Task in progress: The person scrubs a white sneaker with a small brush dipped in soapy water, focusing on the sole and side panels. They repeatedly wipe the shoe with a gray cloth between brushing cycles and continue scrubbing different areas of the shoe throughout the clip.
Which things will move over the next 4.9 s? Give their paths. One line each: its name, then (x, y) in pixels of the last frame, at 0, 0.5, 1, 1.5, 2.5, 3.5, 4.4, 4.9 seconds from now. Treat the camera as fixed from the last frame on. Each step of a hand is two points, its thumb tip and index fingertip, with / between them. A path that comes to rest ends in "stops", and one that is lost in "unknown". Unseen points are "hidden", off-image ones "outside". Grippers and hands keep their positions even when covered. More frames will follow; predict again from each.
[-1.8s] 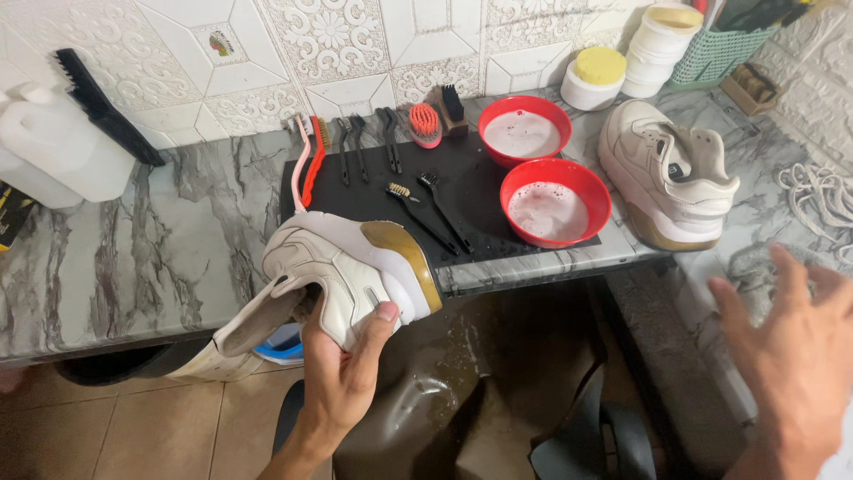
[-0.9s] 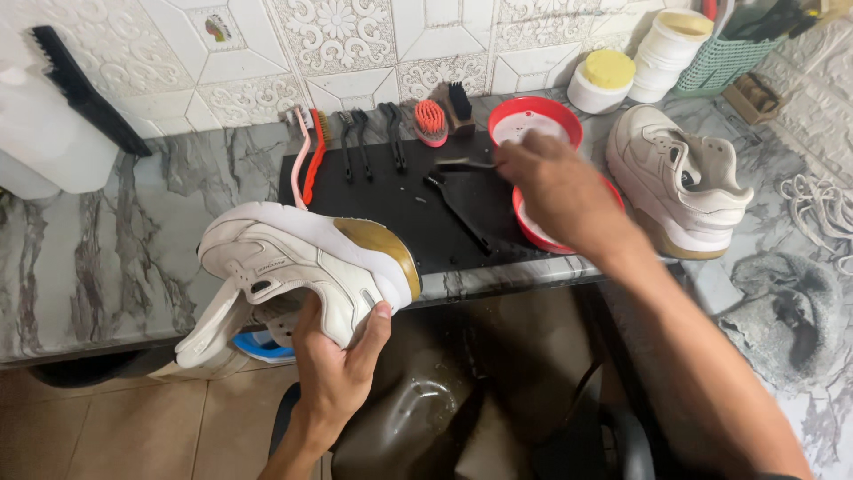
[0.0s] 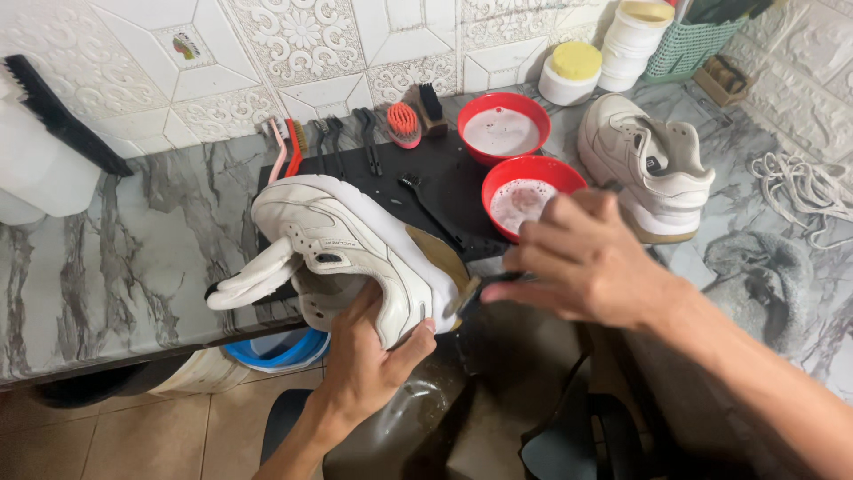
white sneaker with tan sole: (355, 257) (368, 249) (354, 242) (374, 252) (377, 250) (377, 250) (377, 253) (342, 245)
small black brush with brass bristles: (507, 277) (511, 272) (510, 277) (516, 282) (513, 292) (516, 285) (529, 265) (492, 243)
left hand: (430, 331)/(420, 311) (435, 325)/(430, 290) (426, 322)/(417, 294) (433, 329)/(429, 285) (436, 331)/(432, 291) (436, 327)/(433, 287) (433, 328)/(428, 301) (399, 311)/(389, 286)
right hand: (480, 304)/(512, 277) (481, 316)/(507, 277) (479, 313)/(508, 279) (469, 333)/(504, 299) (466, 344)/(511, 310) (468, 338)/(511, 304) (487, 299)/(527, 265) (454, 279)/(497, 245)

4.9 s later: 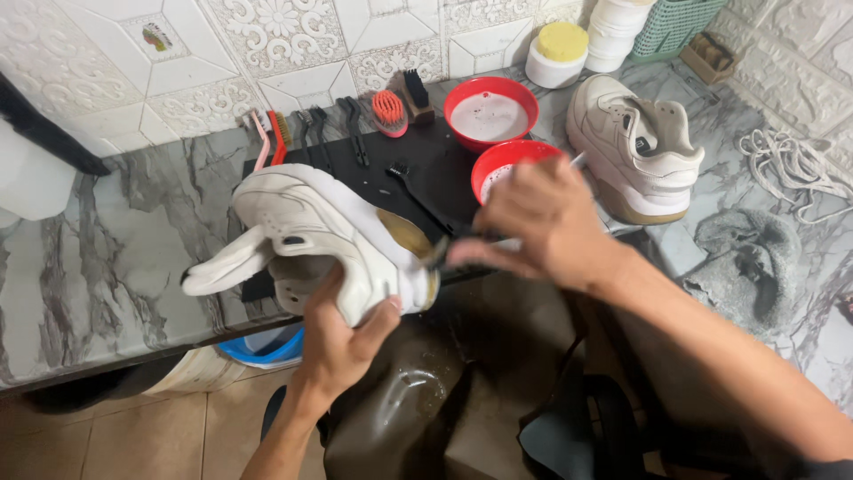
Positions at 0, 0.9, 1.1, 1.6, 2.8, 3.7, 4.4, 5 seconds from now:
white sneaker with tan sole: (331, 240) (315, 247) (332, 241) (365, 244) (342, 271) (381, 333) (376, 330) (390, 319)
small black brush with brass bristles: (482, 232) (400, 216) (400, 216) (400, 216) (400, 216) (400, 216) (385, 173) (530, 119)
gray cloth: (744, 267) (744, 267) (744, 267) (490, 264) (537, 232) (759, 273) stops
left hand: (392, 304)/(381, 280) (357, 291)/(341, 270) (376, 285)/(359, 265) (437, 297)/(419, 269) (401, 336)/(380, 290) (392, 388)/(384, 321) (351, 331)/(355, 293) (388, 314)/(383, 280)
right hand: (446, 270)/(488, 234) (704, 222)/(760, 189) (763, 285)/(784, 266) (514, 302)/(502, 254) (551, 223)/(547, 196) (520, 260)/(512, 241) (392, 190)/(399, 190) (539, 119)/(545, 118)

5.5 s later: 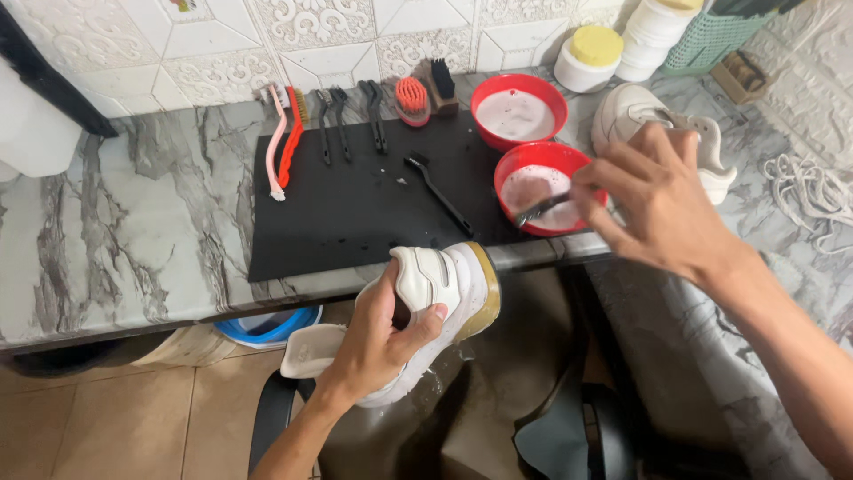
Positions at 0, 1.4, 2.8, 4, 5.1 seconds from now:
white sneaker with tan sole: (424, 313) (427, 325) (417, 322) (406, 316) (419, 312)
small black brush with brass bristles: (562, 199) (540, 251) (531, 234) (555, 69) (584, 217)
left hand: (443, 316)/(430, 299) (454, 342)/(435, 319) (435, 321)/(420, 290) (404, 300)/(395, 275) (440, 314)/(419, 299)
right hand: (584, 207)/(584, 194) (506, 307)/(521, 262) (488, 275)/(519, 236) (584, 99)/(572, 77) (565, 209)/(599, 223)

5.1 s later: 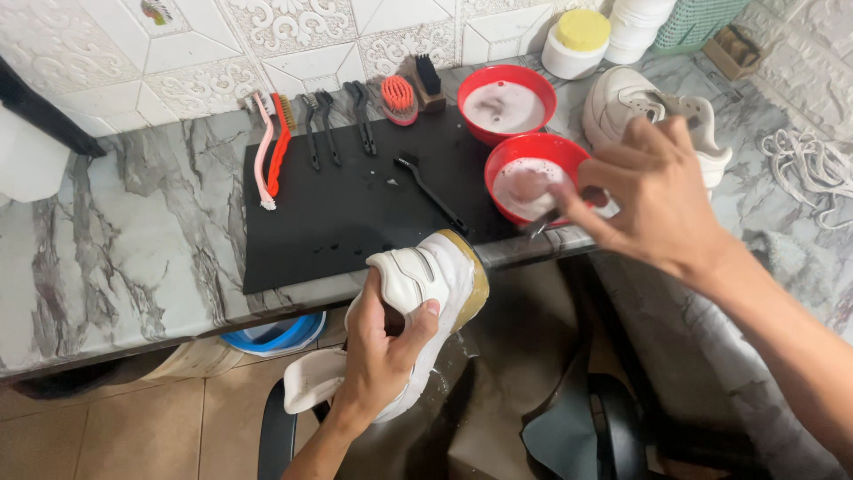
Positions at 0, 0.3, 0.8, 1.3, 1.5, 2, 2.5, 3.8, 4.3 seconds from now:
white sneaker with tan sole: (413, 313) (422, 317) (423, 337) (425, 344) (424, 349) (427, 350) (422, 349) (414, 336) (416, 342)
small black brush with brass bristles: (573, 208) (533, 245) (522, 261) (518, 279) (524, 247) (525, 252) (520, 259) (537, 258) (547, 256)
left hand: (434, 314)/(412, 300) (453, 339)/(427, 315) (451, 343)/(428, 331) (449, 346)/(432, 333) (446, 346)/(429, 330) (450, 346)/(439, 324) (445, 343)/(429, 332) (433, 340)/(411, 333) (429, 334)/(419, 317)
right hand: (555, 200)/(591, 213) (505, 233)/(546, 262) (496, 248)/(531, 280) (482, 280)/(525, 303) (486, 248)/(522, 264) (490, 247)/(526, 273) (482, 259)/(523, 283) (534, 279)/(520, 271) (522, 291)/(514, 277)

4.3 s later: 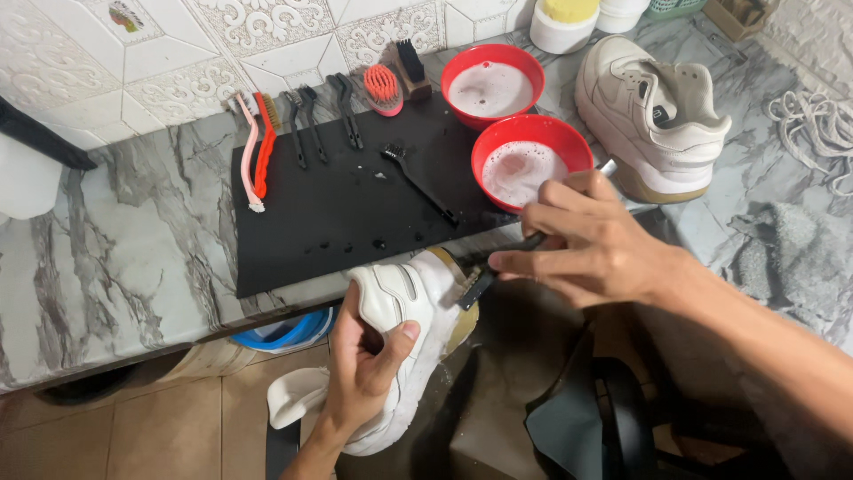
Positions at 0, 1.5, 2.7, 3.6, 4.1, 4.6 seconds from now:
white sneaker with tan sole: (400, 340) (403, 347) (362, 283) (404, 310) (418, 334) (413, 321)
small black brush with brass bristles: (526, 245) (510, 264) (530, 85) (515, 274) (519, 241) (525, 240)
left hand: (412, 332)/(402, 315) (409, 317)/(399, 284) (370, 277)/(354, 275) (421, 323)/(411, 299) (426, 338)/(419, 317) (433, 326)/(417, 311)
right hand: (502, 283)/(494, 270) (487, 303)/(502, 292) (550, 95)/(542, 80) (498, 320)/(500, 295) (510, 270)/(511, 254) (497, 291)/(502, 266)

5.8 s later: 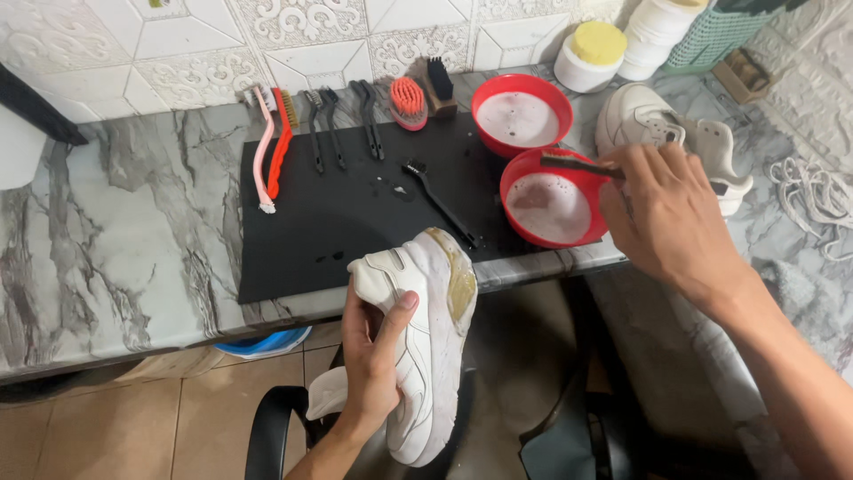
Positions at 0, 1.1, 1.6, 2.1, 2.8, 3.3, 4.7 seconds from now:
white sneaker with tan sole: (421, 336) (419, 359) (414, 355) (414, 344) (415, 349) (415, 354) (403, 350)
small black brush with brass bristles: (593, 168) (499, 313) (487, 308) (539, 86) (585, 175) (500, 295) (499, 236)
left hand: (411, 303)/(403, 278) (433, 314)/(427, 284) (428, 309)/(415, 273) (409, 307)/(397, 266) (413, 313)/(407, 269) (423, 319)/(413, 278) (403, 311)/(391, 261)
right hand: (611, 194)/(607, 173) (466, 350)/(466, 338) (456, 346)/(462, 339) (545, 101)/(538, 88) (618, 186)/(592, 178) (474, 339)/(468, 333) (483, 304)/(471, 274)

